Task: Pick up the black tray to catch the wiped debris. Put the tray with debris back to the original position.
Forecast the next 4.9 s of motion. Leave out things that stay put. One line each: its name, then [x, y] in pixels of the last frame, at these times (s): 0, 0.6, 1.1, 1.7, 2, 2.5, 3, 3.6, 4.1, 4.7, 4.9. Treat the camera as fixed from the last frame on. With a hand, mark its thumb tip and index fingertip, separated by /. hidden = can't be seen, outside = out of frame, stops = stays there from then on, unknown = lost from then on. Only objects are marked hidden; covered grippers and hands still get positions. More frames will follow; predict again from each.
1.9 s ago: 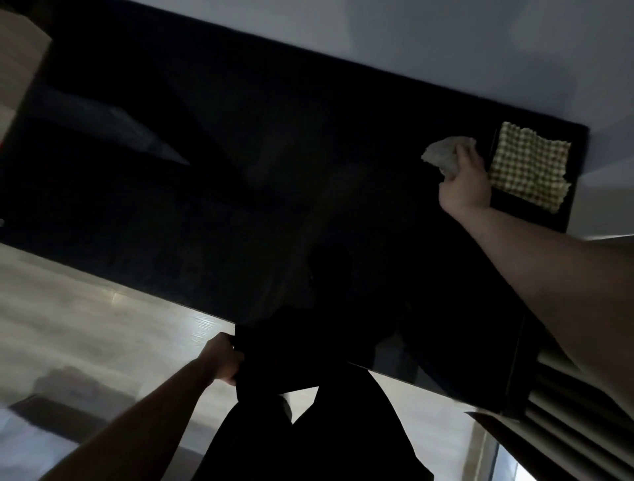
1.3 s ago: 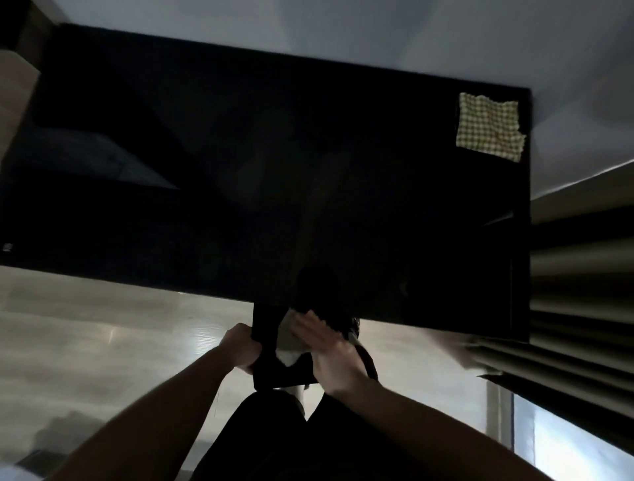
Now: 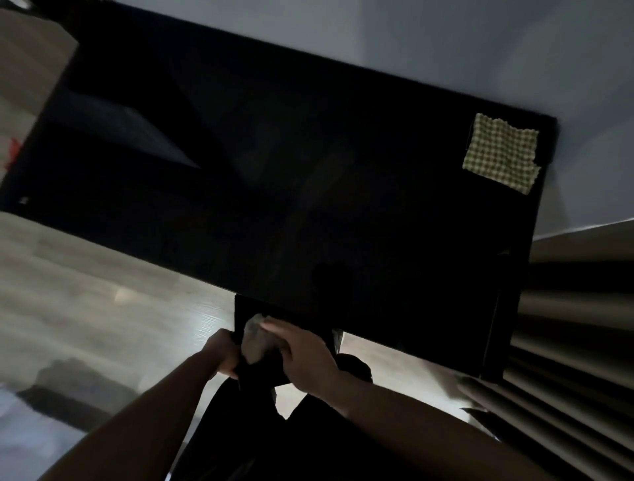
black square tray: [277, 349] [227, 339] [123, 360] [43, 314] [8, 296] outside outside [18, 164] [110, 169] [130, 167] [126, 168]
gray cloth: [258, 339] [297, 286] [112, 316] [76, 221] [33, 186] outside outside [6, 92] [78, 70] [85, 72] [83, 72]
left hand: [240, 353]/[242, 350] [174, 364]/[186, 362] [65, 380]/[80, 380] outside outside outside outside outside [83, 164]/[85, 168] [105, 160]/[109, 161] [105, 166]/[104, 163]
right hand: [286, 344]/[265, 321] [308, 310]/[302, 274] [127, 322]/[114, 297] [85, 227]/[80, 205] [44, 193]/[39, 170] outside outside [9, 107]/[12, 79] [83, 84]/[79, 56] [89, 91]/[83, 61] [87, 91]/[80, 59]

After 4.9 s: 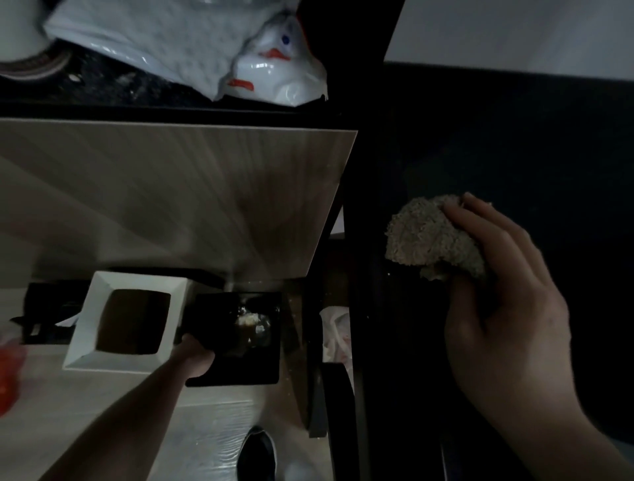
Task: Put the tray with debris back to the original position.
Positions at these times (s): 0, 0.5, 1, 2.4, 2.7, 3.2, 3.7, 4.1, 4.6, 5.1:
black square tray: [234, 338] [234, 351] stops
gray cloth: [431, 238] [442, 300] hidden hidden hidden hidden hidden outside outside outside
left hand: [203, 351]/[187, 342] [232, 365]/[243, 329] unknown
right hand: [459, 283]/[453, 209] [469, 357]/[456, 276] unknown

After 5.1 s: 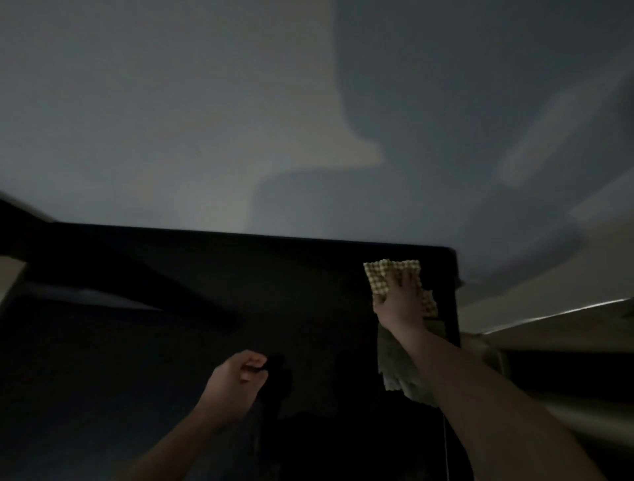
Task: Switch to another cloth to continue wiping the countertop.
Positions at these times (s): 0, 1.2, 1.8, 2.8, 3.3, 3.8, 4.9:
yellow checkered cloth: [398, 284] [137, 413] [78, 341] [81, 245] [32, 307] [40, 308] [83, 265]
left hand: [264, 375]/[267, 366] outside/[8, 430] outside outside outside stops
right hand: [377, 295]/[390, 271] [130, 424]/[131, 398] [66, 349]/[80, 321] [59, 251]/[70, 233] [6, 324]/[11, 302] [16, 326]/[21, 305] [73, 277]/[76, 258]

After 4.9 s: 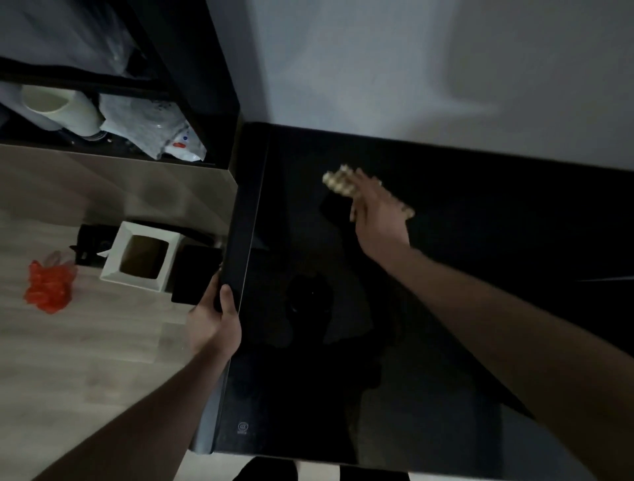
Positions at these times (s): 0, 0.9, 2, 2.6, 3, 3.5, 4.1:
yellow checkered cloth: [363, 189] [345, 417] [409, 200] [419, 402] [432, 258] [481, 177] [491, 290]
left hand: [222, 286]/[219, 267] [224, 284]/[215, 271] [227, 285]/[219, 276] [262, 300]/[226, 285] stops
right hand: [363, 207]/[354, 179] [357, 462]/[319, 418] [396, 225]/[391, 196] [418, 453]/[400, 407] [410, 290]/[403, 256] [454, 188]/[463, 163] [475, 312]/[473, 280]

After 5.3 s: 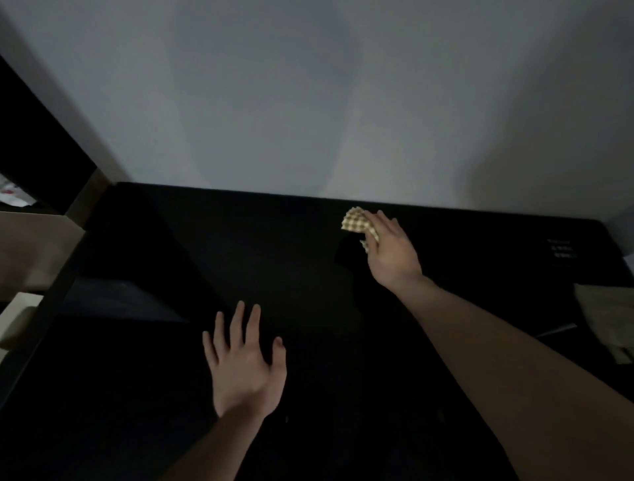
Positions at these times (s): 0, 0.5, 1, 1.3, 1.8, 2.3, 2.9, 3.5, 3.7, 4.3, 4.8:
yellow checkered cloth: [361, 225] [343, 353] [375, 225] [371, 264] outside [412, 226] [429, 430] [472, 246] [463, 242] outside [552, 257]
left hand: [278, 336]/[255, 305] [276, 339]/[254, 308] [278, 337]/[255, 307] [278, 338]/[255, 307] [277, 339]/[256, 309] [276, 339]/[254, 308] [275, 340]/[254, 309] [278, 341]/[255, 310] [278, 341]/[255, 310] [322, 349]/[300, 306] [441, 345]/[418, 304]
right hand: [368, 234]/[366, 213] [350, 387]/[331, 354] [366, 237]/[369, 221] [371, 286]/[369, 259] outside [428, 246]/[422, 223] [447, 471]/[423, 426] [490, 273]/[484, 248] [461, 264]/[461, 243] outside [573, 286]/[564, 258]

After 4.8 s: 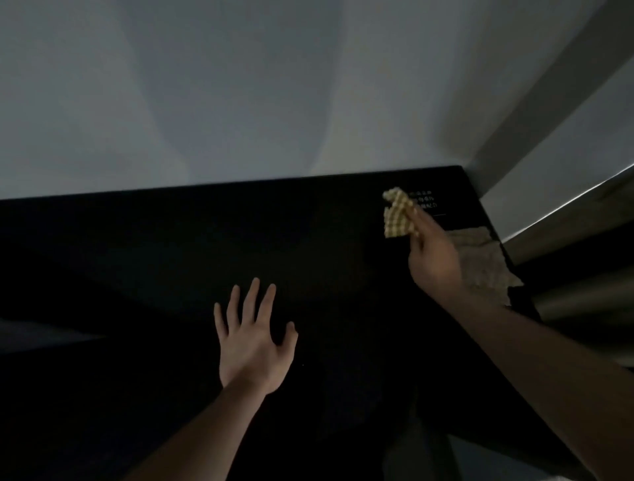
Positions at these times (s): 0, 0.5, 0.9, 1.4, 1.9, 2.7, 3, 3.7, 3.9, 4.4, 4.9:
yellow checkered cloth: [398, 213] [382, 234] [389, 351] [382, 319] [446, 390] [367, 279] [376, 222] [349, 292] [355, 338] [371, 363] [468, 313]
left hand: [292, 322]/[272, 286] [292, 321]/[271, 284] [290, 322]/[271, 286] [288, 323]/[271, 287] [288, 322]/[270, 287] [288, 321]/[271, 285] [289, 323]/[272, 287] [289, 322]/[270, 288] [288, 322]/[270, 288] [294, 319]/[270, 285] [427, 351]/[406, 294]
right hand: [417, 238]/[408, 212] [379, 259]/[373, 233] [390, 390]/[378, 353] [390, 348]/[383, 316] [472, 426]/[455, 388] [375, 300]/[375, 269] [382, 243]/[385, 217] [352, 323]/[352, 285] [368, 371]/[357, 334] [385, 354]/[389, 349] [490, 320]/[500, 320]

